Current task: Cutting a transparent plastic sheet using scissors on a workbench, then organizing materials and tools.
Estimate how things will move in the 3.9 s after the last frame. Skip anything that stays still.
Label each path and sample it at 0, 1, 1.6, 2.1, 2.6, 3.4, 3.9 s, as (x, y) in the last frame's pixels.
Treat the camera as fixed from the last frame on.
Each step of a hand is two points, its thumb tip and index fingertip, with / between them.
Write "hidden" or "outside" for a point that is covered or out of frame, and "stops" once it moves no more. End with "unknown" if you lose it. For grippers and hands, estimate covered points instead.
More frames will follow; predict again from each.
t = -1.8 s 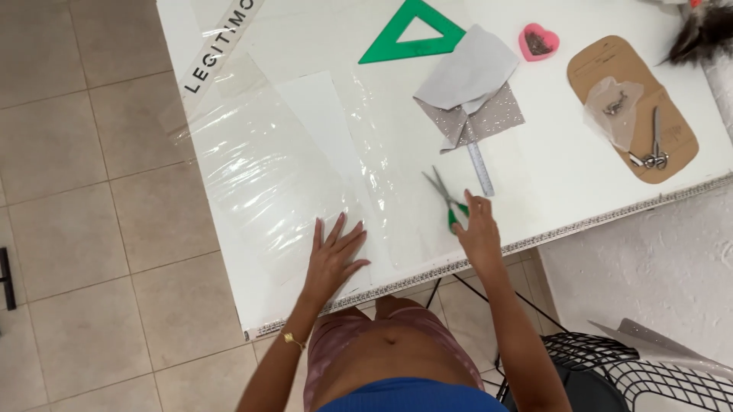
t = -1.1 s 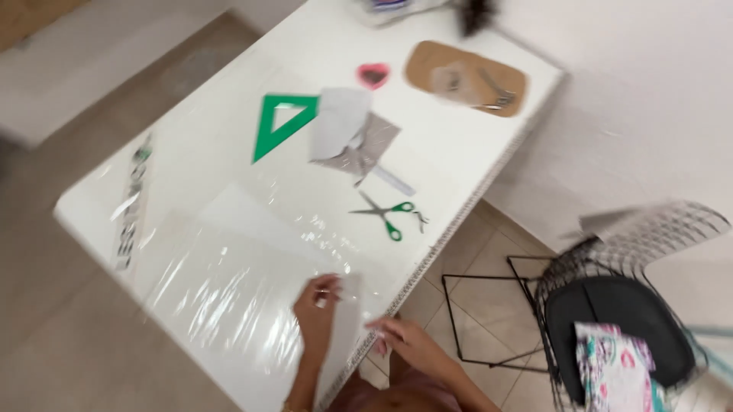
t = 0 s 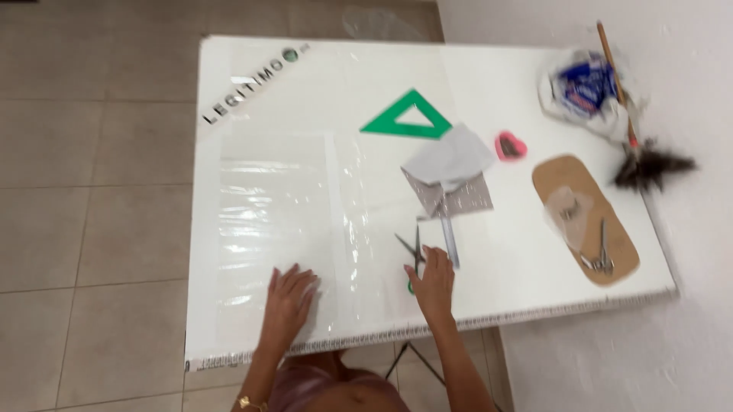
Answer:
green-handled scissors: (417, 259) hidden (591, 283) (545, 270) (528, 238) (524, 229) (524, 229)
small rectangular transparent plastic sheet: (275, 235) (288, 209) stops
gray glitter fabric: (449, 172) (449, 172) (464, 161) (488, 156) (488, 156) (477, 151) (425, 139)
long silver ruler: (449, 235) (482, 209) (566, 246) (532, 232) (545, 225) stops
green triangular set square: (410, 118) (410, 118) (410, 118) (410, 118) (419, 111) (473, 73) (473, 73)
left hand: (315, 286)/(318, 273) (474, 230)/(478, 221) (557, 152)/(561, 150) (561, 184)/(577, 173) (435, 134)/(429, 114) (467, 162)/(467, 163) (378, 122)/(381, 115)
right hand: (408, 263)/(423, 245) (476, 236)/(477, 232) (570, 286)/(587, 300) (534, 275)/(540, 276) (520, 244)/(519, 227) (458, 235)/(463, 211) (462, 257)/(471, 218)

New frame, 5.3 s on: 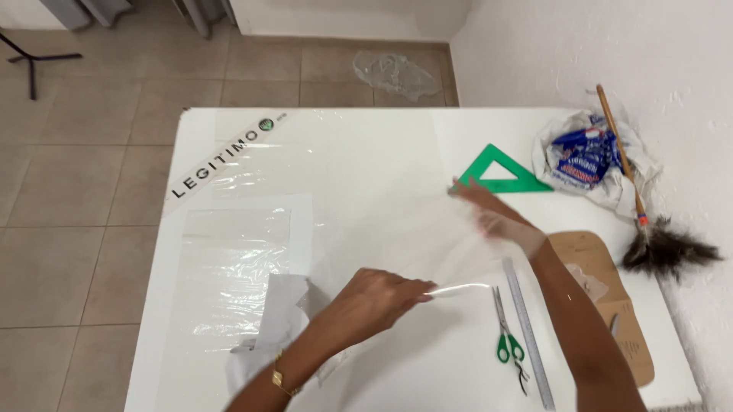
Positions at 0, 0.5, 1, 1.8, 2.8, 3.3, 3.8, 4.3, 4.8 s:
large transparent plastic sheet: (378, 229) (357, 252) (343, 267) (367, 213) (370, 12) (332, 12) (317, 38) (350, 258) (336, 233)
green triangular set square: (496, 174) (493, 150) stops
right hand: (475, 217)/(449, 190) (438, 263)/(429, 236) (431, 307)/(397, 311) (513, 219)/(478, 219) outside unknown

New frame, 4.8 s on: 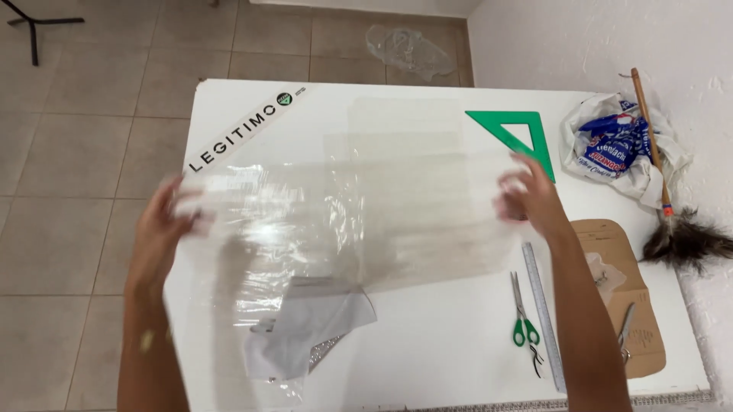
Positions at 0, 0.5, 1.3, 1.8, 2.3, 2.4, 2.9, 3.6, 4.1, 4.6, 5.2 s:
large transparent plastic sheet: (361, 217) (356, 196) (356, 192) (346, 150) (339, 144) (345, 138) (392, 142) (424, 188) (430, 130) (426, 113) (416, 136)
left hand: (195, 213)/(181, 179) (370, 276)/(371, 233) (345, 231)/(344, 237) (354, 118)/(356, 103) (329, 177)/(347, 158) (331, 157)/(347, 145) (343, 117)/(362, 103) (358, 163)/(360, 160) (395, 141)/(379, 116) (449, 357)/(490, 345) (440, 404)/(447, 374)
right hand: (516, 175)/(511, 154) (412, 207)/(410, 181) (466, 186)/(442, 192) (453, 148)/(454, 142) (445, 157)/(460, 141) (445, 156)/(465, 128) (420, 115)/(421, 105) (474, 129)/(477, 131) (395, 196)/(403, 159) (401, 202)/(404, 166) (332, 268)/(339, 260)

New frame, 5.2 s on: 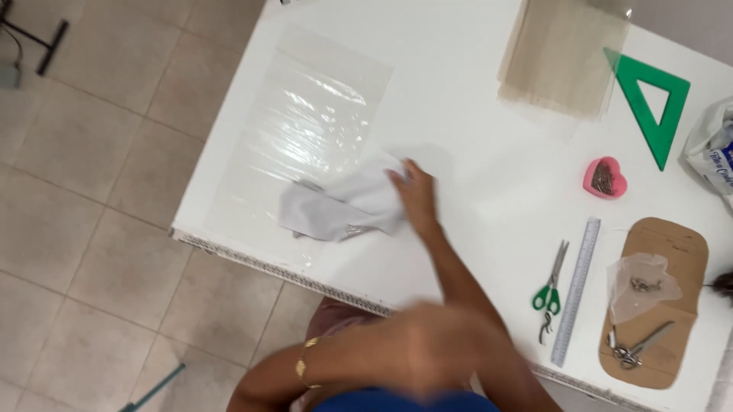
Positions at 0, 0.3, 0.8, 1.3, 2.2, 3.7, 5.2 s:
small rectangular transparent plastic sheet: (304, 143) (304, 147) (343, 107) (331, 107) (331, 107) (330, 115) (320, 132)
gray glitter fabric: (347, 203) (443, 233) (440, 248) (462, 239) (484, 231) (433, 189) (432, 192)
long silver ruler: (576, 291) (576, 291) (576, 291) (576, 291) (576, 291) (576, 291) (581, 265)
left hand: (470, 327)/(488, 304) (308, 177)/(316, 155) (360, 141)/(367, 119) (430, 222)/(437, 219) (424, 200)/(427, 197) (325, 226)/(328, 197) (290, 241)/(312, 225)
right hand: (391, 173)/(399, 167) (500, 230)/(517, 229) (469, 292)/(477, 288) (524, 278)/(515, 271) (558, 176)/(594, 168) (372, 226)/(378, 198) (552, 296)/(566, 283)

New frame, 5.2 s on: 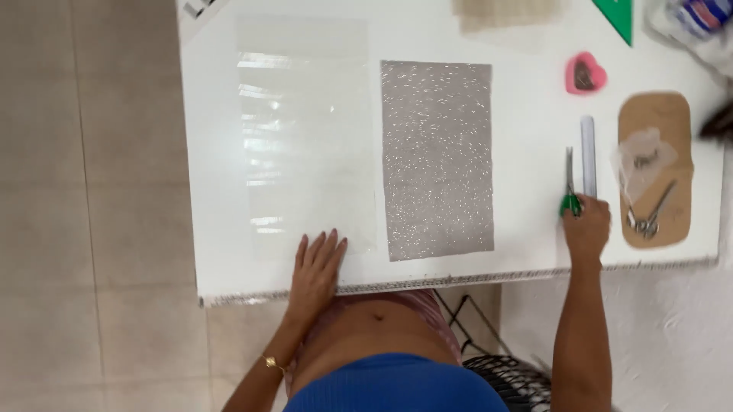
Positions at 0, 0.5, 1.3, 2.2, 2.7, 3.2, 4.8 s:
long silver ruler: (590, 177) (594, 181) (547, 229) (568, 205) stops
left hand: (327, 266)/(344, 244) (350, 263)/(354, 243) (422, 262)/(436, 238) (438, 251)/(443, 221) (452, 345)/(475, 344) (437, 398)/outside (501, 284)/(513, 288)
right hand: (573, 215)/(582, 199) (598, 203)/(602, 208) (553, 246)/(549, 247) (509, 267)/(512, 255) (497, 387)/(494, 375) outside unknown

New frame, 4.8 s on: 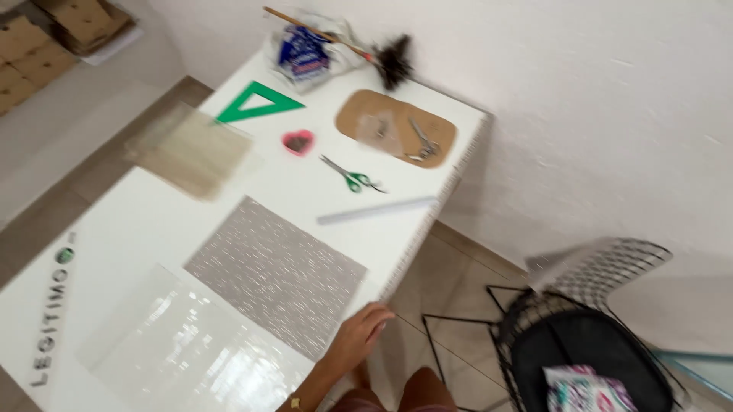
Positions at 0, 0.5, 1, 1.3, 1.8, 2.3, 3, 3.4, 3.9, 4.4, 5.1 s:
small rectangular transparent plastic sheet: (183, 349) (183, 349) (183, 349) (183, 349) (183, 349) (183, 349) (183, 349) (136, 383) (170, 361) (198, 353) (198, 353)
green triangular set square: (258, 104) (258, 104) (232, 77) (194, 1) (241, 273) outside outside outside outside outside outside
peach pen with blue ends: hidden (411, 207) (441, 190) (440, 176) (341, 229) (276, 339) (258, 378) (282, 379) (259, 411) (276, 410) (277, 395)
left hand: (384, 321)/(394, 313) (266, 125)/(248, 110) (217, 90)/(204, 88) (182, 35)/(175, 27) (249, 296)/(248, 291) outside outside (189, 390)/(183, 370) (179, 378)/(167, 360) (176, 378)/(167, 359) outside/(240, 409)

